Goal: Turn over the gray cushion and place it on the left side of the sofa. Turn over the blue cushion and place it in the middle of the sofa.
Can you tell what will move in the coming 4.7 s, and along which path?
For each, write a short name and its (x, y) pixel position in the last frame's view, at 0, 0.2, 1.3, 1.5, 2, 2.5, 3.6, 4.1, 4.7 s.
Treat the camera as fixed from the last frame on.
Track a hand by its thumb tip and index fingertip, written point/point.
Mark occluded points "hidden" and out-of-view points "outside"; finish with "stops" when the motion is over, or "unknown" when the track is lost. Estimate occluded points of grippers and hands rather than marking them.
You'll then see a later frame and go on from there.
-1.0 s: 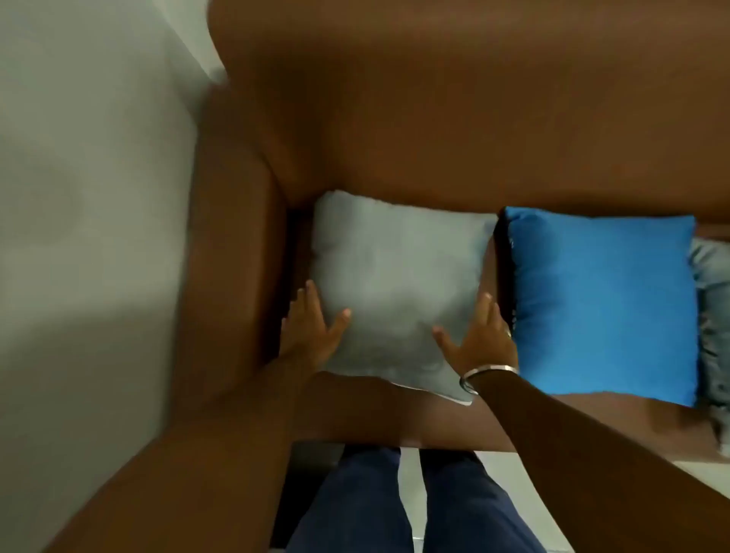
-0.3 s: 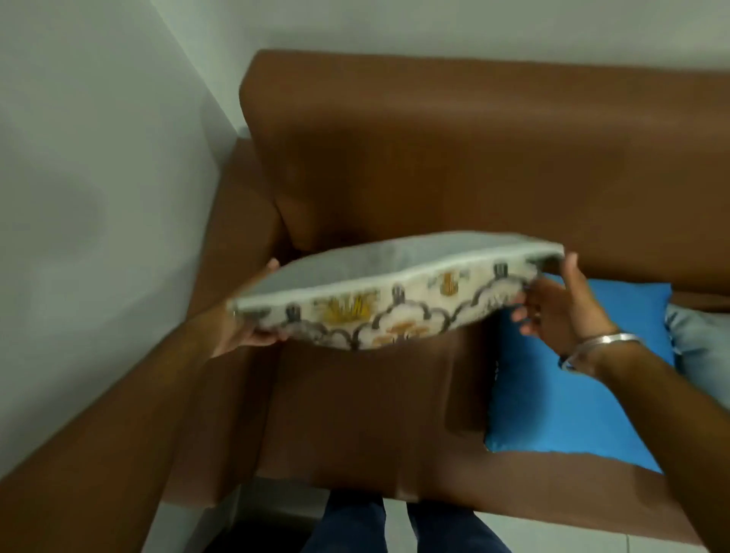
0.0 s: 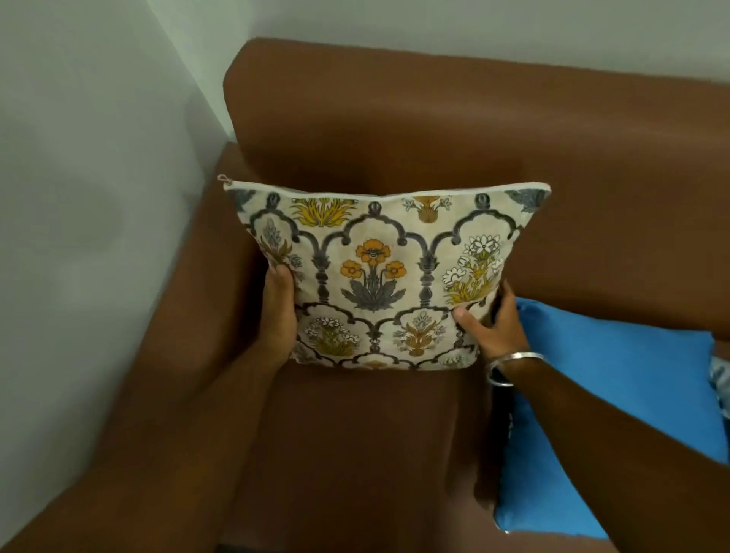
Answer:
cream floral cushion with gray back: (382, 279) (385, 287) (386, 294) (385, 294) (346, 286) stops
blue cushion with fan pattern: (616, 416) (616, 416) (616, 416) (616, 416) (616, 416) (618, 420) (643, 325) (639, 317) (618, 316)
left hand: (281, 261)/(292, 256) (290, 260)/(298, 246) (344, 289)/(336, 220) (324, 255)/(304, 195) (539, 362)/(513, 298) (570, 422)/(537, 397) (596, 314)/(525, 290) (616, 320)/(624, 266) outside
right hand: (447, 310)/(485, 280) (447, 308)/(467, 284) (414, 294)/(414, 229) (432, 276)/(444, 214) (618, 374)/(621, 331) (683, 435)/(685, 432) outside (672, 348)/(677, 297) outside

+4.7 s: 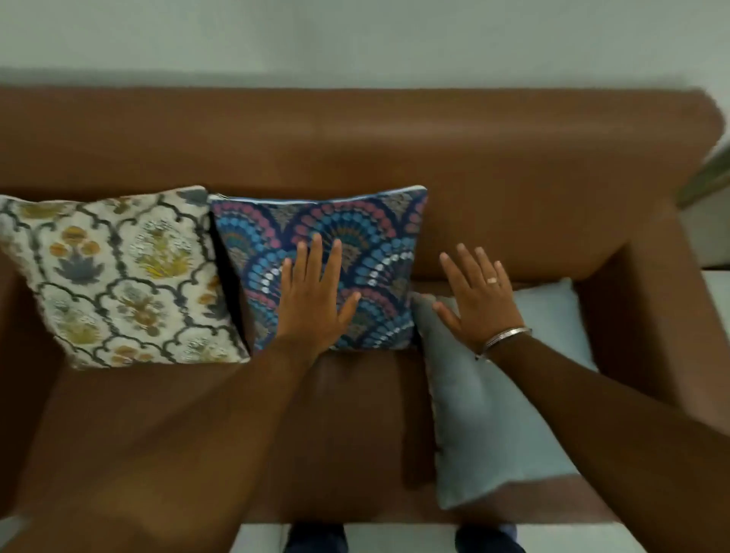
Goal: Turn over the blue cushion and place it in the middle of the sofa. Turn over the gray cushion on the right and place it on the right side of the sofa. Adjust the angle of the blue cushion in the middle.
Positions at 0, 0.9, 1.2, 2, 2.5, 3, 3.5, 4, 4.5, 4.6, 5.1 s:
blue cushion with fan pattern: (325, 271) (325, 271) (325, 271) (325, 271) (325, 271) (325, 271) (352, 273) (339, 273) (337, 255) (334, 256) (329, 253)
cream floral cushion with gray back: (511, 390) (557, 290) (544, 266) (526, 281) (527, 274) (549, 249) (574, 258) stops
left hand: (359, 293)/(334, 244) (459, 263)/(464, 286) (496, 274)/(459, 273) (490, 263)/(468, 219) (497, 305)/(460, 286) (526, 297)/(491, 296) (348, 314)/(309, 310) (270, 292)/(259, 281) (300, 304)/(311, 308) (298, 304)/(312, 308) (286, 297)/(271, 288)
right hand: (434, 302)/(448, 258) (685, 273)/(636, 290) (633, 267)/(615, 260) (593, 258)/(616, 199) (617, 255)/(613, 229) (633, 226)/(653, 175) (461, 300)/(469, 258) (368, 255)/(393, 248) (348, 243)/(366, 190) (348, 243)/(366, 188) (367, 248)/(391, 205)

